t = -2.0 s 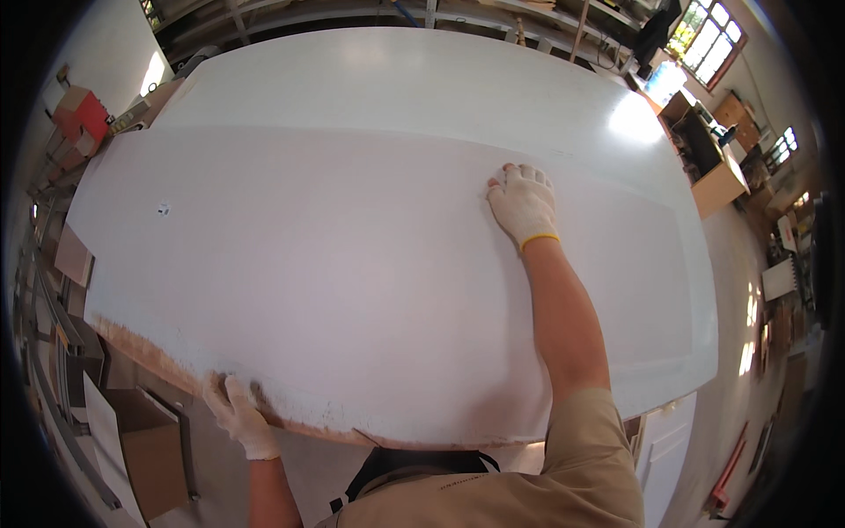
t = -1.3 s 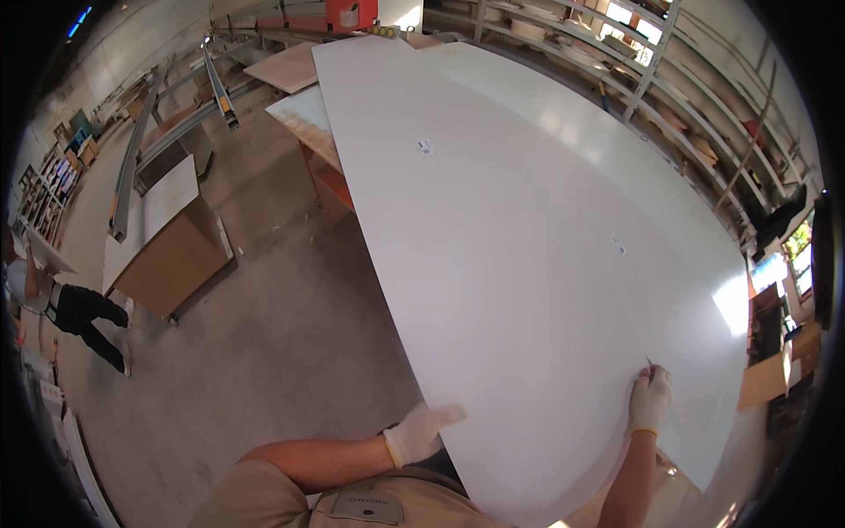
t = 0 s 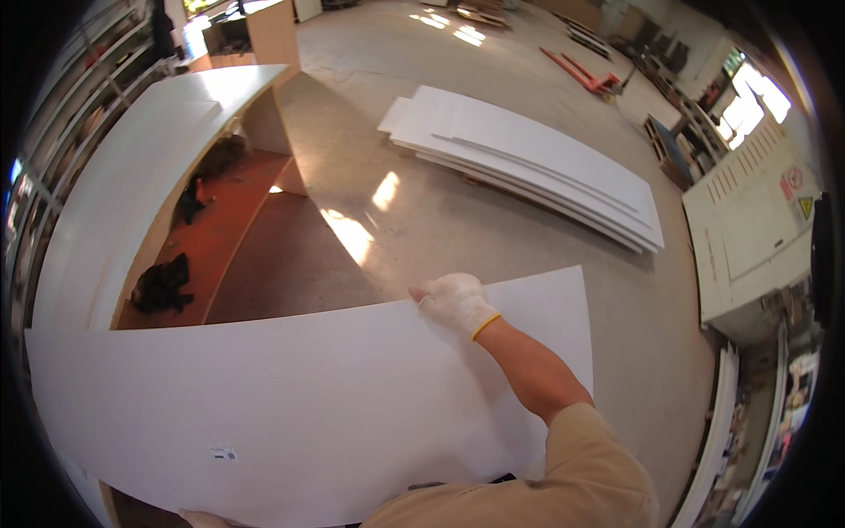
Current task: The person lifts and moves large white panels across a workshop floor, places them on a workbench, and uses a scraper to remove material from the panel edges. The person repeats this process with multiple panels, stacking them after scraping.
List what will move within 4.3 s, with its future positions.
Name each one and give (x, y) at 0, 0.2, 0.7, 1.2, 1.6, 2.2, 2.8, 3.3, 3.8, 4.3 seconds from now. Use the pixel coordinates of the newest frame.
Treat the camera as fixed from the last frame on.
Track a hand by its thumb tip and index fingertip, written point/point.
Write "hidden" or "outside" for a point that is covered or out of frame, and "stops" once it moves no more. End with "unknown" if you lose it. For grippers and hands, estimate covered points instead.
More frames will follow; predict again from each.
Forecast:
large white panel with label: (238, 422) (264, 448) (463, 466) (588, 326) (630, 232) (599, 195) (569, 169) (544, 168) (374, 129) (374, 129)
left hand: (181, 499)/(185, 487) (195, 489)/(202, 471) (274, 459)/(289, 429) (455, 281)/(467, 279) (547, 231)/(550, 232) (547, 219)/(548, 231) (561, 187)/(558, 203) (571, 209)/(567, 222) (612, 288)/(612, 298) (552, 279)/(557, 287)
right hand: (420, 289)/(435, 299) (515, 316)/(522, 323) (685, 386)/(675, 397) (719, 375)/(707, 387) (736, 284)/(734, 292) (700, 208)/(701, 213) (643, 169)/(645, 175) (615, 178)/(614, 174) (623, 223)/(622, 228) (597, 215)/(595, 216)

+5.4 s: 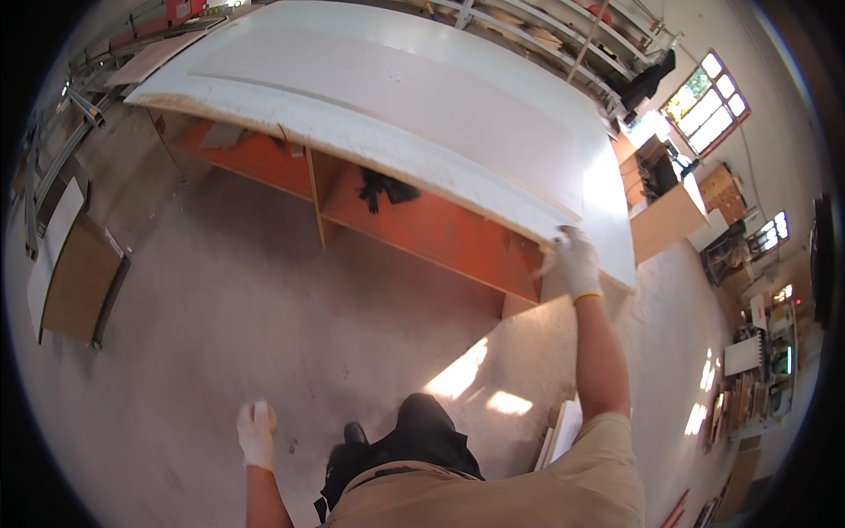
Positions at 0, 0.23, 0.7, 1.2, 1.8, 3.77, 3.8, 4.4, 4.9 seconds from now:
large white panel with label: (403, 95) (403, 95) (388, 81) (316, 66) (233, 105) (200, 116) (200, 116) (198, 114) (193, 119)
yellow-handled scraper: hidden hidden hidden hidden hidden (192, 251) (182, 250) (159, 191) (146, 197)
left hand: (262, 405)/(266, 411) (273, 190)/(261, 188) (326, 90)/(296, 91) (283, 83)/(276, 75) (137, 139)/(132, 148) (125, 132)/(140, 136) (126, 135)/(142, 139) (165, 149)/(173, 158) (158, 149)/(162, 166)
right hand: (559, 244)/(560, 241) (572, 218)/(577, 210) (559, 204)/(575, 206) (322, 225)/(324, 230) (175, 238)/(177, 240) (170, 261)/(196, 251) (151, 265)/(176, 254) (125, 222)/(144, 184) (109, 215)/(133, 184)

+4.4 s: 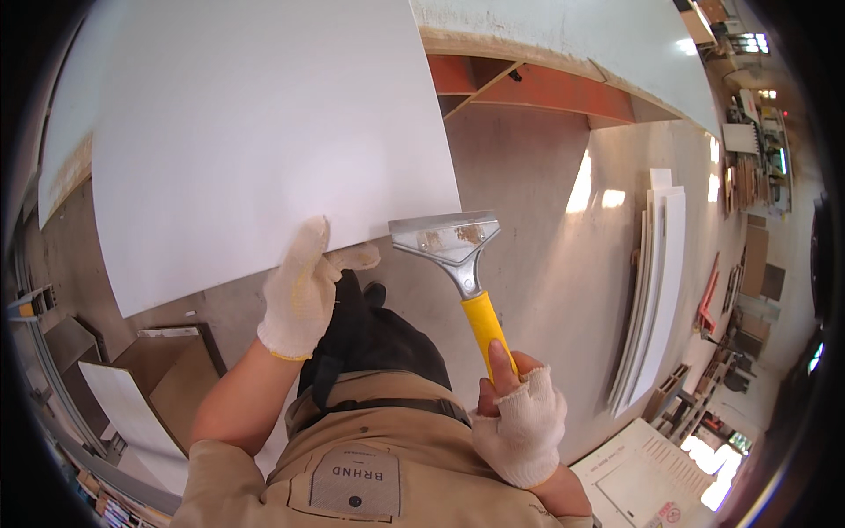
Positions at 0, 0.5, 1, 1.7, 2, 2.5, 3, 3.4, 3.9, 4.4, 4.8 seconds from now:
large white panel with label: (257, 92) (271, 108) (268, 103) (259, 78) (267, 98) (273, 103) (272, 103) (261, 54) (254, 66) (246, 71) (216, 85)
yellow-handled scraper: (478, 304) (460, 336) (448, 325) (423, 125) (579, 164) (523, 147) (531, 147) (445, 259) (434, 65) (422, 76) outside
left hand: (307, 221)/(346, 217) (304, 242)/(354, 255) (304, 247)/(351, 254) (314, 247)/(356, 250) (314, 252)/(356, 253) (303, 254)/(351, 258) (303, 256)/(348, 255) (323, 245)/(365, 252) (359, 284)/(383, 288) (367, 329)/(388, 342) (365, 380)/(382, 387)
right hand: (495, 396)/(492, 339) (467, 430)/(465, 366) (467, 428)/(457, 354) (461, 265)/(462, 172) (512, 231)/(536, 208) (459, 214)/(484, 194) (469, 206)/(484, 197) (473, 359)/(465, 294) (479, 135)/(476, 102) (459, 130)/(464, 94) (437, 22)/(440, 11)

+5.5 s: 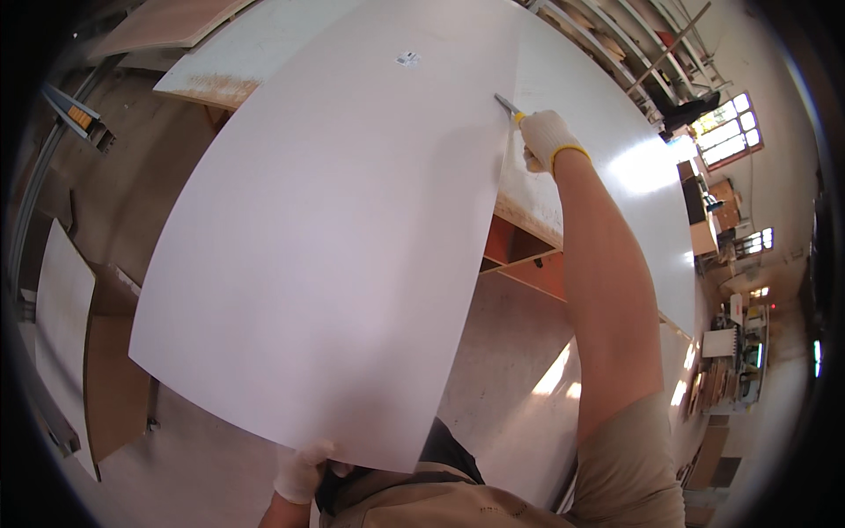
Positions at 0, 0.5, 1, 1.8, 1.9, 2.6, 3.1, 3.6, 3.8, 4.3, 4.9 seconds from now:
large white panel with label: (383, 119) (365, 110) (381, 101) (393, 115) (392, 115) (400, 105) (371, 117) (331, 103) (301, 109) (253, 175) (391, 298)
yellow-handled scraper: (519, 117) (522, 84) (525, 65) (530, 42) (530, 41) (556, 33) (607, 251) (512, 364) (509, 348) (474, 239) (530, 289)
left hand: (331, 447)/(341, 442) (243, 469)/(238, 443) (213, 225)/(191, 214) (320, 49)/(296, 38) (315, 53)/(295, 40) (310, 59)/(291, 44) (333, 43)/(316, 39) (243, 115)/(228, 104) (120, 229)/(102, 221) (179, 445)/(182, 420) (333, 467)/(337, 446)
right hand: (525, 140)/(529, 144) (537, 102)/(539, 98) (536, 73)/(539, 72) (536, 41)/(534, 45) (534, 44)/(535, 46) (551, 38)/(558, 37) (610, 259)/(618, 244) (505, 387)/(508, 387) (496, 378)/(495, 376) (470, 245)/(477, 239) (457, 381)/(425, 368)

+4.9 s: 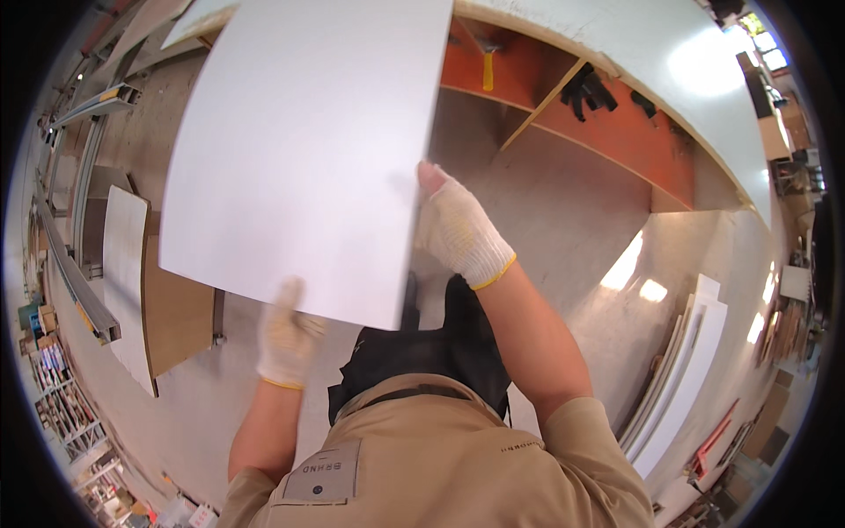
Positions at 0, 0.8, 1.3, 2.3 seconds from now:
large white panel with label: (323, 86) (551, 136) (565, 247) (667, 433)
left hand: (288, 280)/(303, 262) (477, 299)/(492, 289) (493, 363)/(504, 353) (673, 300)/(668, 305)
right hand: (415, 169)/(397, 174) (681, 315)/(672, 316) (654, 360)/(648, 360) outside

